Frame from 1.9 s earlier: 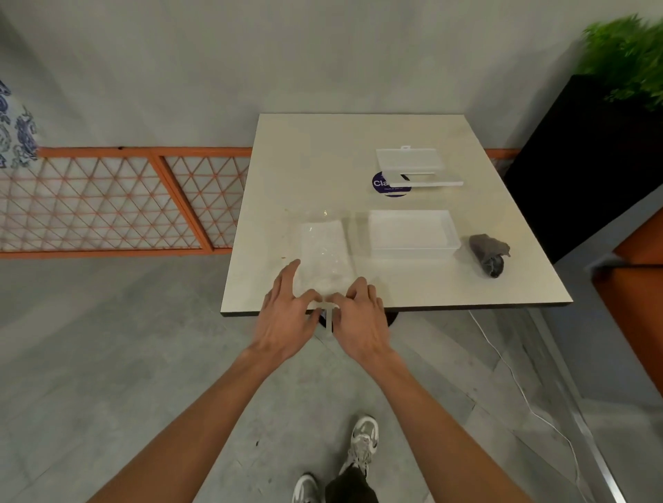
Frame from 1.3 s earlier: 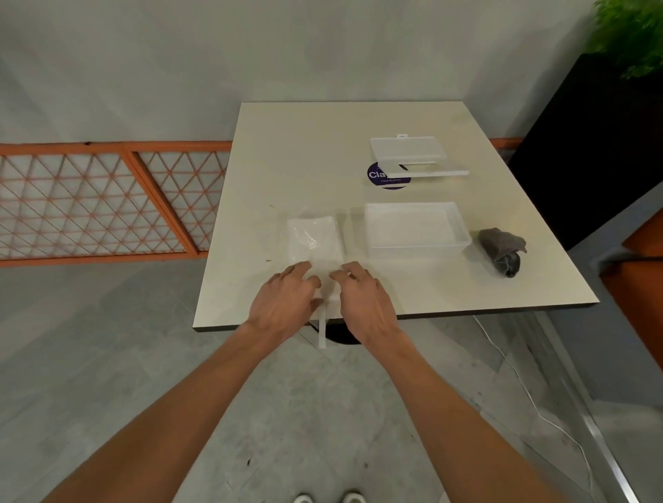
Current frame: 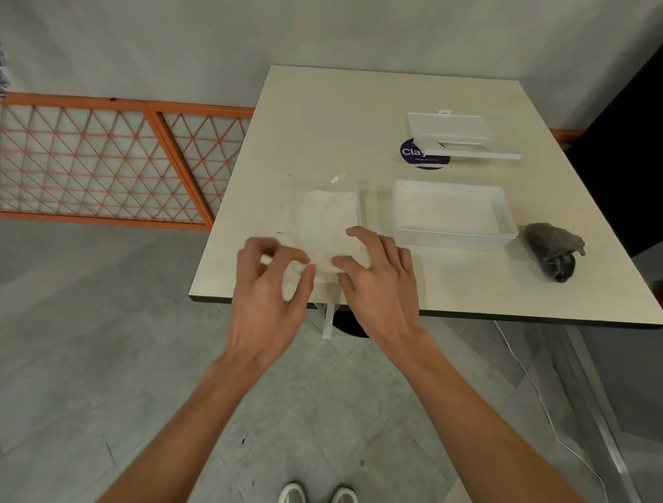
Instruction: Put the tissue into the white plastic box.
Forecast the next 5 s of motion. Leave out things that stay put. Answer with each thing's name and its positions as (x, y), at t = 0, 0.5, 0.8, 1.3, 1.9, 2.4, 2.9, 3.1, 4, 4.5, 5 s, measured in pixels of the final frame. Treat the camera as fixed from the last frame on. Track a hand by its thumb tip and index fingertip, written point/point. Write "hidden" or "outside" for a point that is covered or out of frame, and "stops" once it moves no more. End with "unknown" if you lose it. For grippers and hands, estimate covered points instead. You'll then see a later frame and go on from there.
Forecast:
white folded tissue stack: (327, 244) (338, 316) (345, 334) (402, 407) (458, 223) (456, 193) (447, 207) stops
left hand: (310, 268)/(306, 261) (320, 308)/(336, 313) (336, 345)/(340, 329) (392, 388)/(405, 355) (416, 208)/(424, 201) (424, 159)/(436, 149) (423, 173)/(428, 172) (419, 174)/(423, 179) (396, 211)/(424, 185) (383, 195)/(388, 180) (324, 297)/(327, 286)
right hand: (352, 277)/(343, 266) (367, 344)/(350, 327) (359, 400)/(337, 374) (433, 337)/(452, 270) (518, 199)/(534, 158) (511, 173)/(505, 159) (506, 187)/(492, 179) (507, 188)/(495, 178) (503, 215)/(466, 182) (471, 213)/(458, 198) (362, 283)/(348, 279)

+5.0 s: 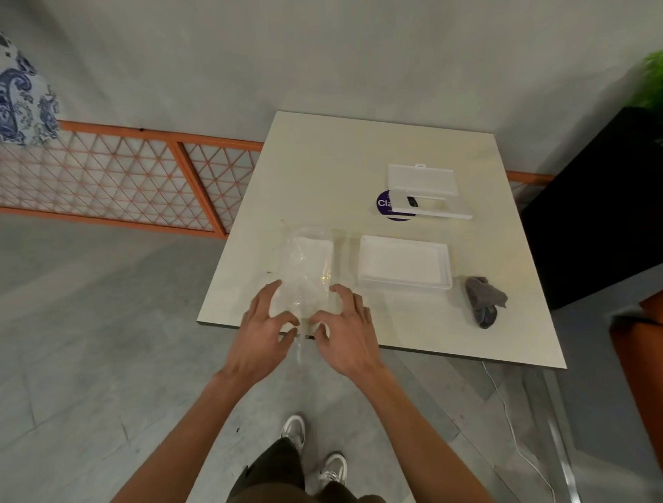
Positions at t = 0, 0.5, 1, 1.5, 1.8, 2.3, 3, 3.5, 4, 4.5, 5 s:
white folded tissue stack: hidden hidden hidden hidden (298, 303) (297, 351) (305, 441) (360, 368) (398, 262) stops
left hand: (293, 333)/(295, 326) (293, 325)/(291, 311) (282, 313)/(283, 312) (282, 314)/(282, 310) (268, 320)/(275, 340) (295, 346)/(306, 350) (297, 431)/(314, 415) (334, 353)/(339, 342) (361, 238)/(374, 233) (368, 239)/(382, 229) (369, 245)/(379, 233)
right hand: (320, 326)/(311, 322) (317, 321)/(317, 303) (327, 315)/(324, 302) (316, 321)/(313, 306) (321, 339)/(312, 320) (311, 396)/(295, 380) (341, 399)/(351, 355) (412, 358)/(412, 322) (444, 259)/(443, 237) (443, 253)/(438, 239) (443, 255)/(435, 235)

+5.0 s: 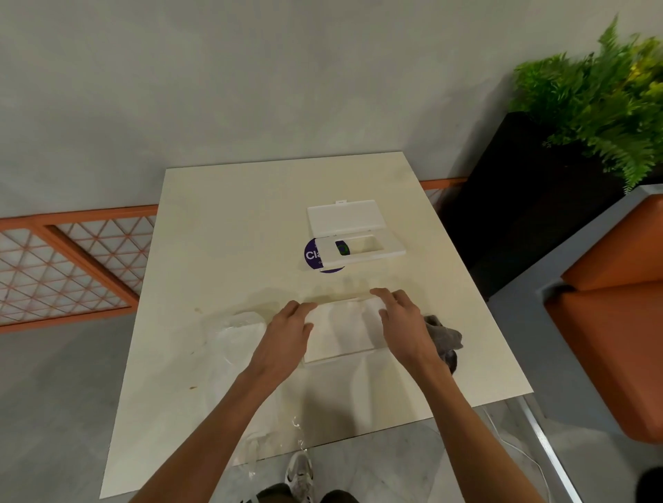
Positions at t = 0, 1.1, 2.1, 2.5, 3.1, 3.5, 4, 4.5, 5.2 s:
clear plastic tissue pack: (234, 363) (234, 363) (245, 371) (245, 357) (248, 358) (244, 361) (244, 373) stops
white folded tissue stack: hidden hidden hidden hidden hidden hidden (226, 435) outside outside
left hand: (306, 324)/(314, 304) (309, 344)/(335, 309) (234, 481)/(235, 468) (229, 461)/(233, 438) (220, 454)/(219, 450) (223, 444)/(221, 442) (194, 477)/(204, 496) outside outside
right hand: (388, 312)/(374, 290) (382, 329)/(354, 298) (265, 466)/(250, 450) (262, 437)/(257, 419) (271, 422)/(267, 413) (259, 433)/(256, 421) (255, 473)/(254, 459) outside outside

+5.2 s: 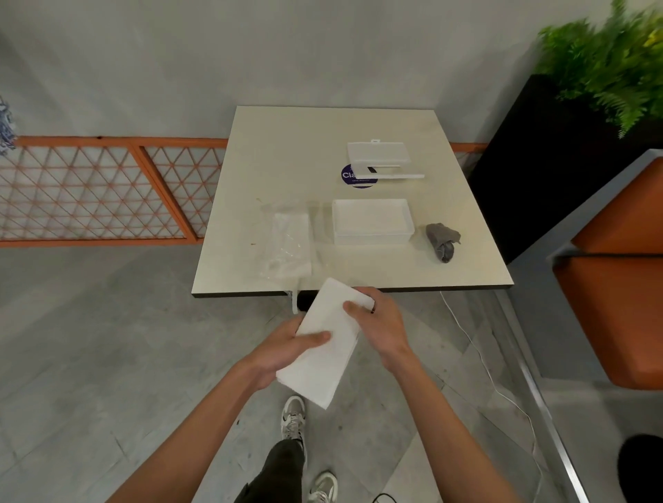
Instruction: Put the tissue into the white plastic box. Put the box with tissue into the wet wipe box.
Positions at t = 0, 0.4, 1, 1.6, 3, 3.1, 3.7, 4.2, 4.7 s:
white folded tissue stack: (325, 343) (355, 252) (373, 200) (374, 208) (371, 215) stops
left hand: (335, 336)/(331, 322) (370, 280)/(344, 235) (352, 223)/(352, 184) (346, 196)/(360, 188) (336, 224)/(356, 204) (336, 223)/(356, 204) (356, 149)/(348, 149) (375, 167)/(355, 166) (360, 167)/(349, 162)
right hand: (348, 305)/(350, 291) (377, 240)/(378, 230) (396, 199)/(407, 181) (404, 198)/(400, 186) (406, 222)/(379, 199) (404, 220)/(377, 200) (408, 145)/(413, 138) (399, 169)/(419, 169) (395, 162)/(412, 164)

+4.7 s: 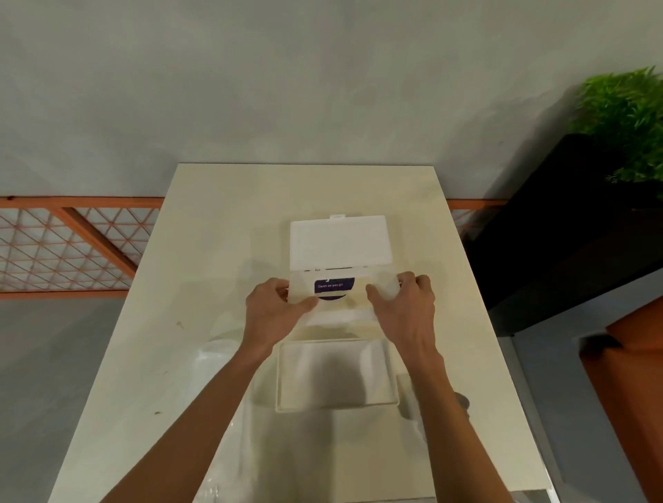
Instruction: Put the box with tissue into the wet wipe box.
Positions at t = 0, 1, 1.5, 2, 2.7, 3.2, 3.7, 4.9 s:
white wipe box lid with hinged flap: (342, 270) (333, 339) (335, 337) (335, 335) (334, 343) stops
left hand: (317, 301)/(301, 292) (273, 382)/(271, 360) (276, 376)/(274, 356) (272, 348)/(271, 359) (297, 361)/(293, 354) (297, 385)/(304, 387) (298, 377)/(305, 369) (308, 357)/(320, 364)
right hand: (372, 286)/(399, 282) (364, 372)/(392, 361) (367, 367)/(393, 362) (394, 347)/(395, 356) (388, 355)/(391, 354) (354, 384)/(354, 363) (337, 388)/(339, 364) (341, 382)/(342, 376)

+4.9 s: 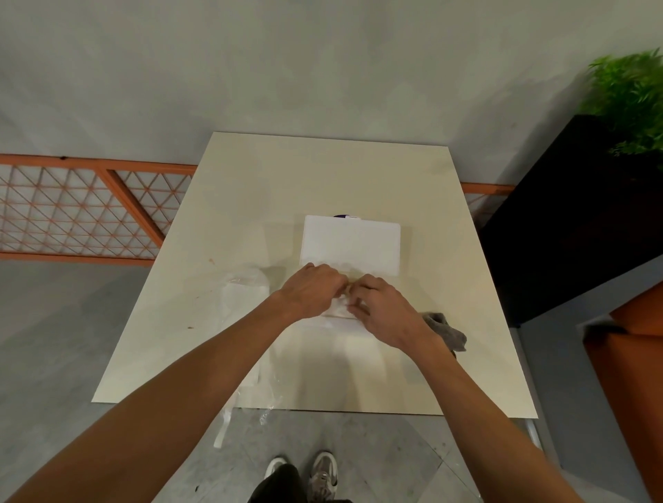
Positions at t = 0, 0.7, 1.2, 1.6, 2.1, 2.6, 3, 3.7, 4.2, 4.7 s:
white folded tissue stack: (344, 301) (350, 302) (349, 304) (348, 302) (349, 301) (347, 301) (347, 303) (350, 300) (346, 303) (342, 255)
white plastic box: (347, 312) (347, 312) (347, 312) (347, 312) (347, 312) (347, 312) (347, 312) (347, 312) (346, 313) (342, 262)
white wipe box lid with hinged flap: (350, 272) (350, 272) (350, 272) (350, 272) (350, 272) (350, 272) (350, 272) (350, 272) (348, 273) (344, 222)
left hand: (324, 285)/(335, 293) (334, 286)/(333, 288) (322, 294)/(327, 292) (329, 297)/(324, 287) (329, 292)/(324, 285) (333, 292)/(332, 285) (339, 310)/(330, 291) (335, 291)/(328, 297) (295, 292)/(299, 297) (289, 241)/(295, 241)
right hand: (352, 308)/(353, 304) (375, 305)/(370, 295) (372, 304)/(376, 301) (370, 308)/(379, 301) (370, 295)/(378, 294) (365, 293)/(370, 294) (356, 303)/(368, 298) (366, 294)/(372, 301) (391, 297)/(399, 293) (391, 244)/(387, 246)

